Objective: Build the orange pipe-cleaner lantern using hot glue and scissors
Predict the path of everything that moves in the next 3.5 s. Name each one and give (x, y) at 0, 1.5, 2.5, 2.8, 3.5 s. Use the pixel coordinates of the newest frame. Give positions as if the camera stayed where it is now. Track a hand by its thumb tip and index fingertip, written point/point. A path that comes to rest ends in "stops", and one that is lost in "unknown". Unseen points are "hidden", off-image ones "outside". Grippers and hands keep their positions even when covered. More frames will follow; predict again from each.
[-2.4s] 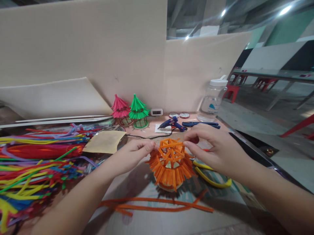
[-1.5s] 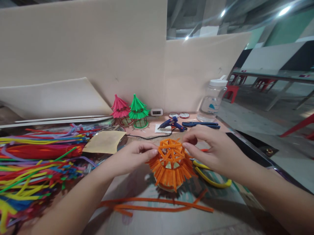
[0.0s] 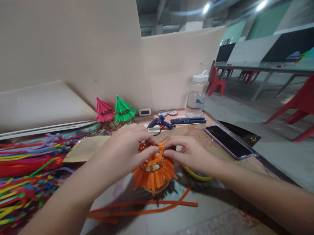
orange pipe-cleaner lantern: (154, 170) (153, 170) (155, 166) stops
left hand: (156, 147)/(155, 150) (141, 163)/(148, 162) (141, 163)/(143, 171) (143, 165)/(144, 173) (137, 146)/(139, 154)
right hand: (163, 152)/(159, 154) (167, 159)/(163, 161) (172, 159)/(168, 162) (173, 158)/(166, 161) (172, 155)/(170, 159)

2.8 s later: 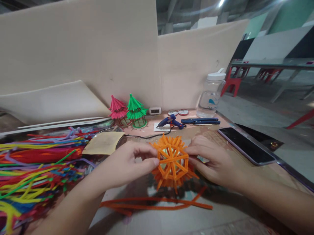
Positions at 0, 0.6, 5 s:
orange pipe-cleaner lantern: (172, 163) (171, 160) (157, 154)
left hand: (159, 160)/(159, 168) (153, 142)/(154, 150) unknown
right hand: (188, 156)/(182, 159) (187, 153)/(185, 157) (229, 160)/(238, 167)

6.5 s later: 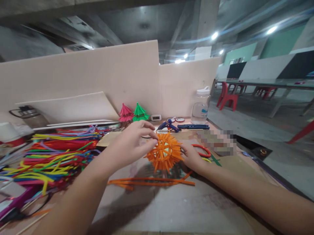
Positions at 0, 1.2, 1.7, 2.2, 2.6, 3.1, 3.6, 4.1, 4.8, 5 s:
orange pipe-cleaner lantern: (164, 152) (165, 153) (165, 152) (164, 153) (165, 152) (164, 155) (165, 160) stops
left hand: (156, 141)/(157, 143) (163, 146)/(158, 154) (163, 145)/(159, 153) (165, 144)/(158, 153) (163, 143)/(159, 151) (161, 141)/(168, 142) (168, 158)/(170, 156) (168, 160)/(167, 159) (165, 161)/(167, 160) (166, 159)/(167, 160)
right hand: (174, 153)/(166, 149) (175, 152)/(167, 150) (176, 152)/(167, 149) (177, 152)/(168, 149) (178, 152)/(168, 150) (175, 153)/(168, 152) (174, 155)/(172, 156) stops

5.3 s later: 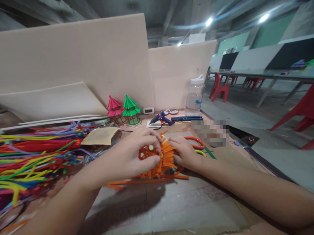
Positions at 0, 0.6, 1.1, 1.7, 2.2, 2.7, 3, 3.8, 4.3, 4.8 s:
orange pipe-cleaner lantern: (156, 157) (156, 143) (156, 150) (156, 145) (155, 143) (154, 143) (150, 141) (151, 142) (152, 144) (149, 142)
scissors with red and yellow handles: (196, 146) (196, 146) (196, 146) (196, 146) (196, 146) (196, 146) (196, 146) (184, 139) (193, 113) (177, 125)
left hand: (157, 158)/(158, 159) (119, 113)/(117, 125) (133, 122)/(131, 125) (142, 128)/(138, 136) (145, 128)/(142, 136) (148, 128)/(146, 136) (140, 124)/(138, 133) (137, 143)/(140, 139) (144, 155)/(146, 154) (143, 154)/(144, 157)
right hand: (169, 150)/(165, 152) (170, 144)/(162, 144) (171, 150)/(161, 149) (170, 147)/(163, 148) (169, 146)/(162, 148) (168, 145)/(163, 146) (177, 137)/(173, 136) (183, 142)/(181, 140) (184, 117)/(186, 110) (178, 134)/(178, 120)

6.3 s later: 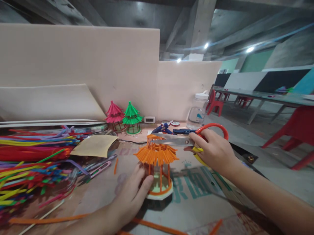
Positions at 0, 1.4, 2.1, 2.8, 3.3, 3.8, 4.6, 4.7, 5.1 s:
scissors with red and yellow handles: (191, 142) (193, 138) (187, 144) (187, 144) (194, 139) (187, 146) (191, 142) (191, 143) (184, 166)
left hand: (151, 176)/(153, 181) (149, 173)/(154, 173) (150, 171)/(151, 177) (151, 171)/(152, 176) (144, 165)/(149, 160) (144, 168)/(148, 167) (142, 167)/(150, 156) (142, 166)/(151, 156) (141, 169)/(153, 160)
right hand: (187, 146)/(190, 138) (185, 149)/(190, 136) (182, 153)/(186, 139) (184, 152)/(186, 140) (186, 149)/(191, 136) (183, 153)/(186, 140) (184, 147)/(186, 139) (183, 148)/(185, 139) (181, 160)/(177, 151)

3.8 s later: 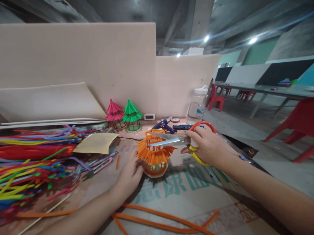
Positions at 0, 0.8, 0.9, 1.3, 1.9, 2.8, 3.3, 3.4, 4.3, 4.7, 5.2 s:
scissors with red and yellow handles: (185, 140) (190, 137) (190, 138) (183, 160) (185, 162) (185, 162) (185, 162) (185, 162) (185, 162) (185, 162) hidden
left hand: (144, 163)/(148, 162) (142, 162)/(150, 151) (142, 162)/(150, 152) (142, 164)/(153, 155) (142, 164)/(151, 160) (143, 163)/(151, 161) (143, 164)/(151, 162) (143, 165)/(151, 163) (146, 158)/(150, 156) (145, 164)/(151, 163) (146, 166)/(152, 165)
right hand: (182, 147)/(185, 135) (182, 142)/(185, 134) (182, 143)/(184, 135) (181, 155)/(177, 146) (169, 152)/(168, 152) (180, 139)/(180, 146) (172, 152)/(177, 152) (173, 152)/(177, 153) (176, 139)/(176, 143) (174, 146)/(168, 146) (174, 159)/(170, 160)

